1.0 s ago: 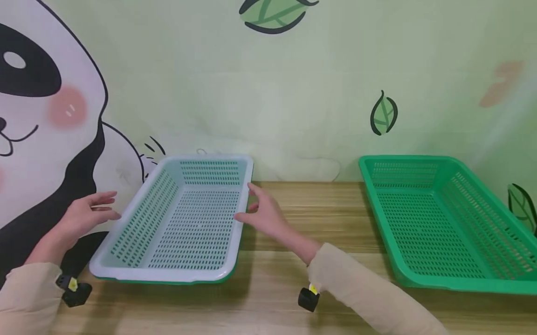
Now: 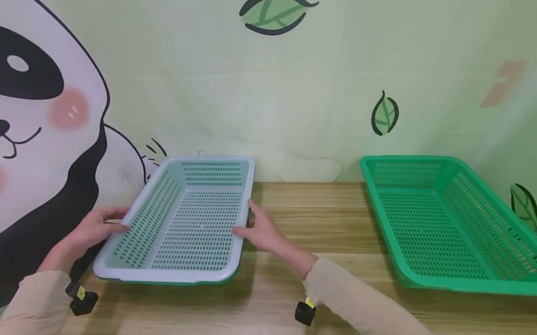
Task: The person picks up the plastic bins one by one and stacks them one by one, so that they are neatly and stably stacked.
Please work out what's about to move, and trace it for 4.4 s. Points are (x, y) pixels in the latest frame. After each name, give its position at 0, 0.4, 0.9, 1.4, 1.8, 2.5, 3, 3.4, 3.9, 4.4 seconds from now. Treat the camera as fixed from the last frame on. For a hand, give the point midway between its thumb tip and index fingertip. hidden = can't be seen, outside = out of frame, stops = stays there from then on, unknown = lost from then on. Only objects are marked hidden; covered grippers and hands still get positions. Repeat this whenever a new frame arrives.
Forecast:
white perforated plastic bin: (186, 220) (191, 219) (198, 217) (204, 217) (210, 216) (216, 215) (222, 215) (229, 215) stops
green perforated plastic bin: (169, 283) (175, 282) (182, 281) (188, 280) (196, 278) (206, 276) (214, 276) (221, 275) stops
left hand: (140, 214) (144, 215) (151, 213) (158, 211) (165, 209) (170, 209) (176, 208) (181, 208) stops
right hand: (238, 209) (243, 209) (251, 207) (255, 207) (259, 206) (265, 206) (274, 206) (280, 206) (285, 205) (285, 202)

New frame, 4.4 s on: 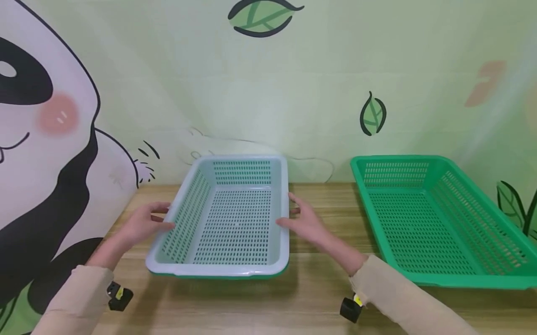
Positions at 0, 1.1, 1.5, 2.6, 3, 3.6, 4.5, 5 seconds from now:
green perforated plastic bin: (430, 220) (430, 220) (430, 220) (430, 220) (429, 219) (429, 218) (410, 203) (382, 194)
left hand: (179, 209) (279, 180) (322, 187) (367, 221) (371, 225) (369, 224) (342, 208) (308, 198)
right hand: (279, 203) (355, 167) (396, 165) (468, 199) (479, 210) (481, 208) (462, 187) unknown

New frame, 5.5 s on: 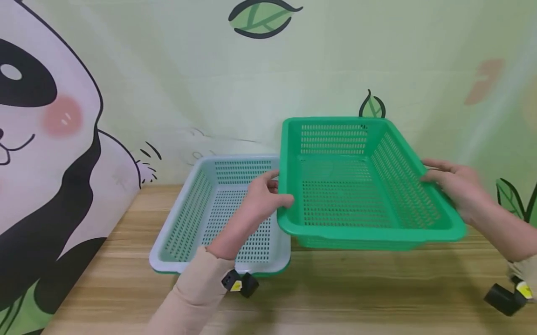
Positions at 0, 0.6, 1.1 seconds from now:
green perforated plastic bin: (352, 181) (323, 178) (296, 178)
left hand: (282, 184) (250, 180) (224, 182)

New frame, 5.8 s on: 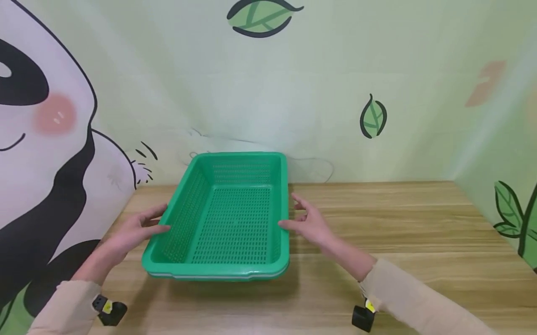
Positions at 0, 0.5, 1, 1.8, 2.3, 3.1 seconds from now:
white perforated plastic bin: (216, 276) (216, 277) (223, 277) (241, 278) (252, 278) (268, 279)
green perforated plastic bin: (218, 280) (217, 281) (225, 281) (242, 282) (253, 281) (268, 282)
green perforated plastic bin: (227, 215) (227, 216) (233, 216) (248, 217) (257, 217) (269, 218)
left hand: (173, 211) (173, 212) (178, 212) (192, 213) (200, 214) (212, 215)
right hand: (282, 205) (279, 209) (284, 209) (299, 210) (307, 210) (319, 210)

